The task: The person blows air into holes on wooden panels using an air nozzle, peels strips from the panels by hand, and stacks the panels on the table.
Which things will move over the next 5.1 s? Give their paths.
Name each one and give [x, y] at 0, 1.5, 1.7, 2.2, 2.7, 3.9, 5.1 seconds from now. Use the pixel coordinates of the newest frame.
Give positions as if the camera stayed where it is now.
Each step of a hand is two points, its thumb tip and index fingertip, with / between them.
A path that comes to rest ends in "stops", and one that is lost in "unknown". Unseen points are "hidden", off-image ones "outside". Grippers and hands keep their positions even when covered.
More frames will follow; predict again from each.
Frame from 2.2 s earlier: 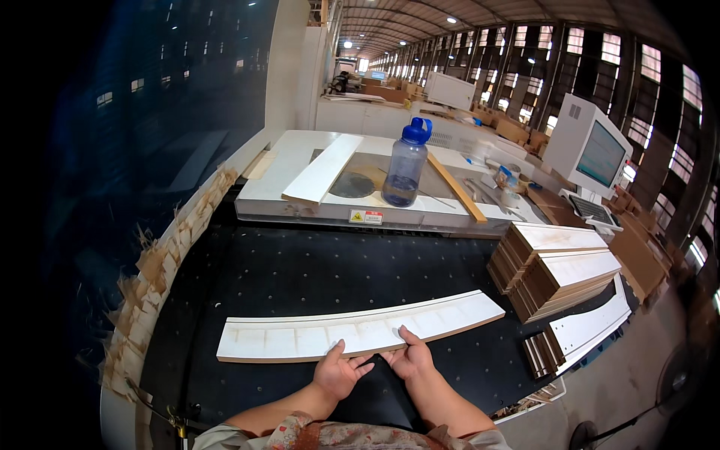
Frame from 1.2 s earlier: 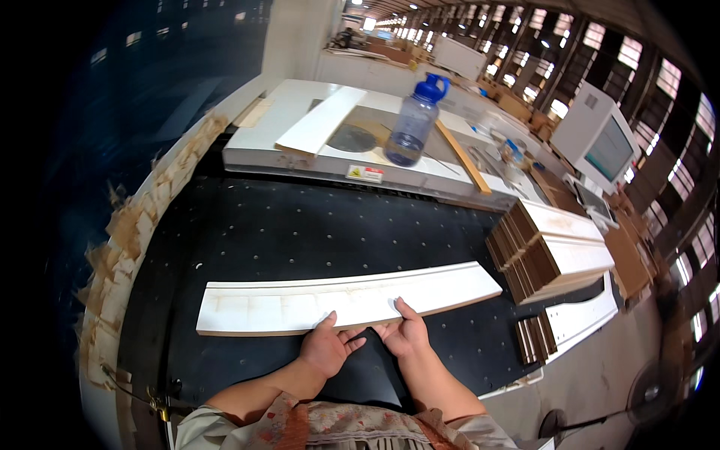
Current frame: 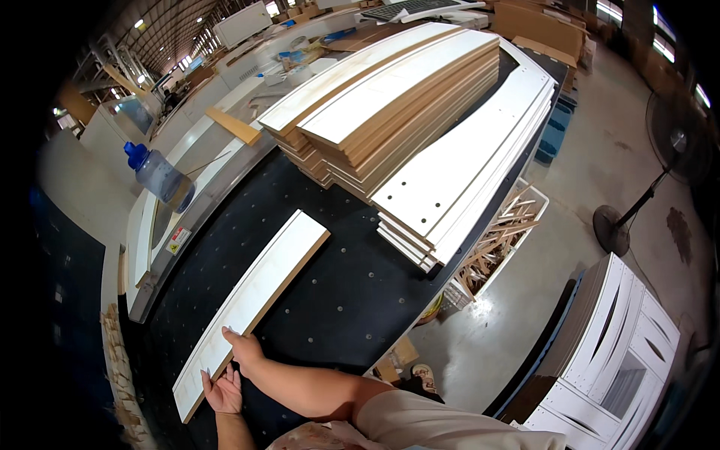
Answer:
white grooved panel without holes: [250, 301] [232, 324] [229, 326] [230, 339] [227, 342] [232, 339] [232, 339]
left hand: [201, 369]/[212, 355] [217, 369]/[225, 356] [220, 368]/[227, 355] stops
right hand: [223, 328]/[221, 330] [233, 329]/[234, 322] [232, 329]/[233, 323] [243, 326]/[243, 321] unknown

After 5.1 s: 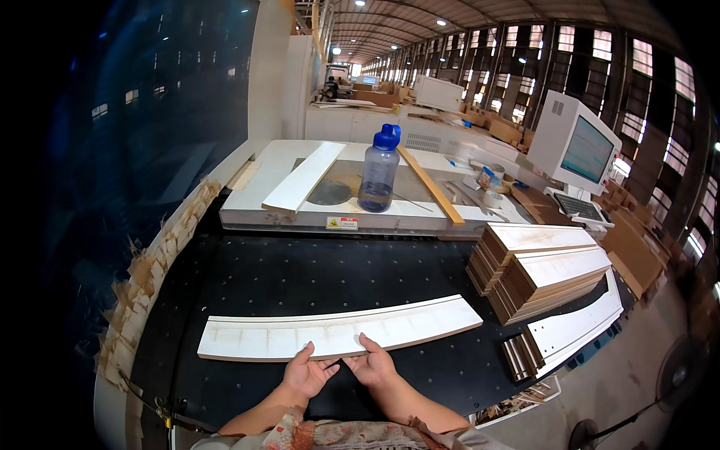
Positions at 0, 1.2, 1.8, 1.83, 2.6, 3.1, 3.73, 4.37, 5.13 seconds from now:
left hand: [309, 342]/[325, 340] [312, 343]/[326, 341] [311, 343]/[326, 341] [311, 343]/[326, 341] [323, 351]/[335, 341] [310, 342]/[327, 336] stops

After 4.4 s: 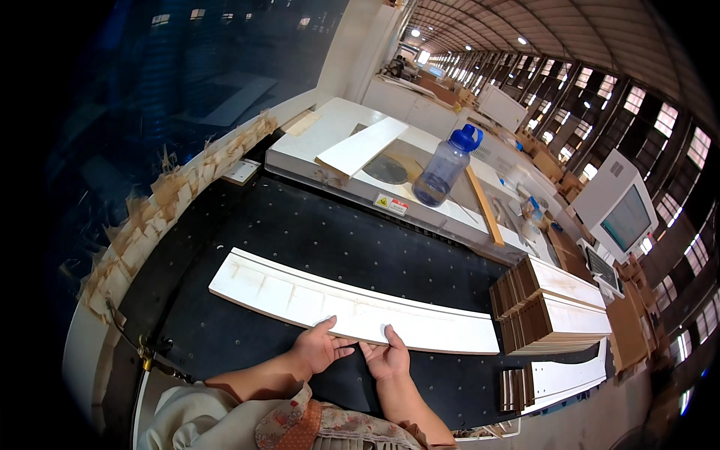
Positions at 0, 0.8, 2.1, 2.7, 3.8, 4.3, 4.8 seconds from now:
white grooved panel without holes: [354, 312] [360, 314] [364, 319] [360, 317] [454, 287] [509, 320] [507, 328]
white curved panel with drilled holes: [240, 172] [240, 172] [240, 172] [240, 172] [240, 172] [383, 221] [390, 230]
thin wooden offcut strip: hidden hidden hidden hidden hidden [311, 233] [348, 253]
left hand: [331, 317]/[349, 318] [329, 321]/[345, 322] [327, 322]/[340, 329] [330, 328]/[344, 328] [220, 184]/[215, 176] [323, 213]/[320, 201] [311, 237]/[304, 233]
right hand: [389, 325]/[380, 318] [389, 323]/[378, 315] [388, 328]/[371, 325] [385, 328]/[371, 322] [503, 356]/[493, 344] [540, 397]/[534, 386] [541, 413]/[536, 399]

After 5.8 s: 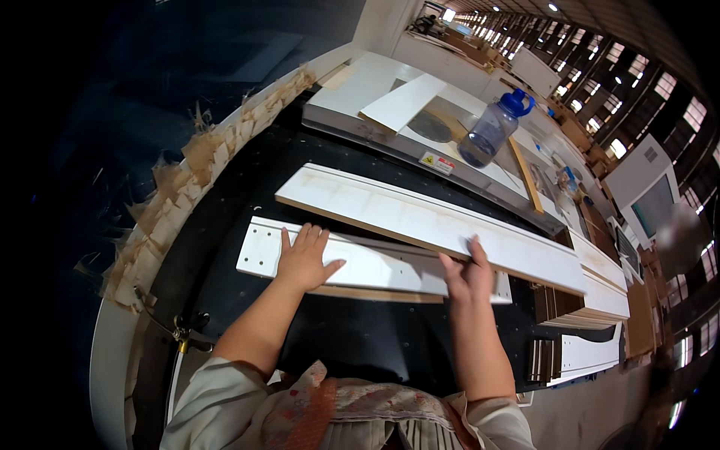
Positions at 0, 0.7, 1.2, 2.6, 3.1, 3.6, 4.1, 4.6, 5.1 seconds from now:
white grooved panel without holes: [444, 225] [394, 189] [393, 193] [372, 160] [376, 164] [370, 161] stops
white curved panel with drilled holes: [377, 265] [383, 276] [410, 278] [410, 278] [410, 278] [410, 278] [410, 278] [423, 269] [414, 258]
thin wooden offcut strip: [371, 295] [376, 308] [376, 308] [376, 308] [376, 308] [376, 308] [357, 326] [532, 416] [529, 392]
left hand: [342, 259]/[324, 229] [334, 270]/[319, 240] [360, 242]/[359, 215] [371, 178]/[366, 170] [372, 179]/[367, 170] [387, 280]/[400, 255] [381, 347]/[394, 340] [363, 288]/[381, 248] [359, 276]/[386, 235]
right hand: [470, 241]/[465, 235] [399, 212]/[385, 207] [469, 370]/[473, 360] [460, 382]/[464, 378] [458, 384]/[462, 381] [461, 379]/[465, 372] [420, 363]/[430, 344] [510, 415]/[506, 415] [505, 396]/[509, 401]

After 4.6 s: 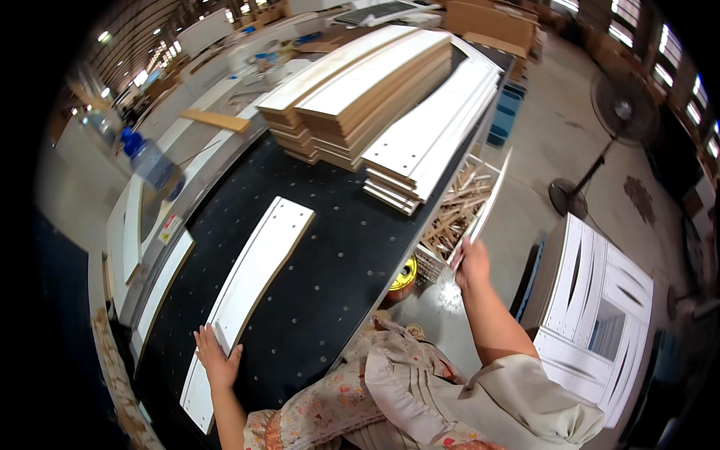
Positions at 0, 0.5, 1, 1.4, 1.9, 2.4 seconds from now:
white curved panel with drilled holes: [240, 289] [236, 287] [240, 287] [233, 322] [214, 313] [215, 310]
thin wooden offcut strip: [481, 214] [466, 190] hidden hidden hidden hidden
left hand: [236, 352]/[206, 327] [232, 346]/[206, 310] [230, 351]/[201, 323] [248, 358]/[220, 334] outside outside
right hand: [462, 241]/[459, 246] [451, 222]/[465, 216] [381, 316]/[365, 309] [241, 324]/[216, 310] [226, 293]/[212, 280] [231, 296]/[206, 275]

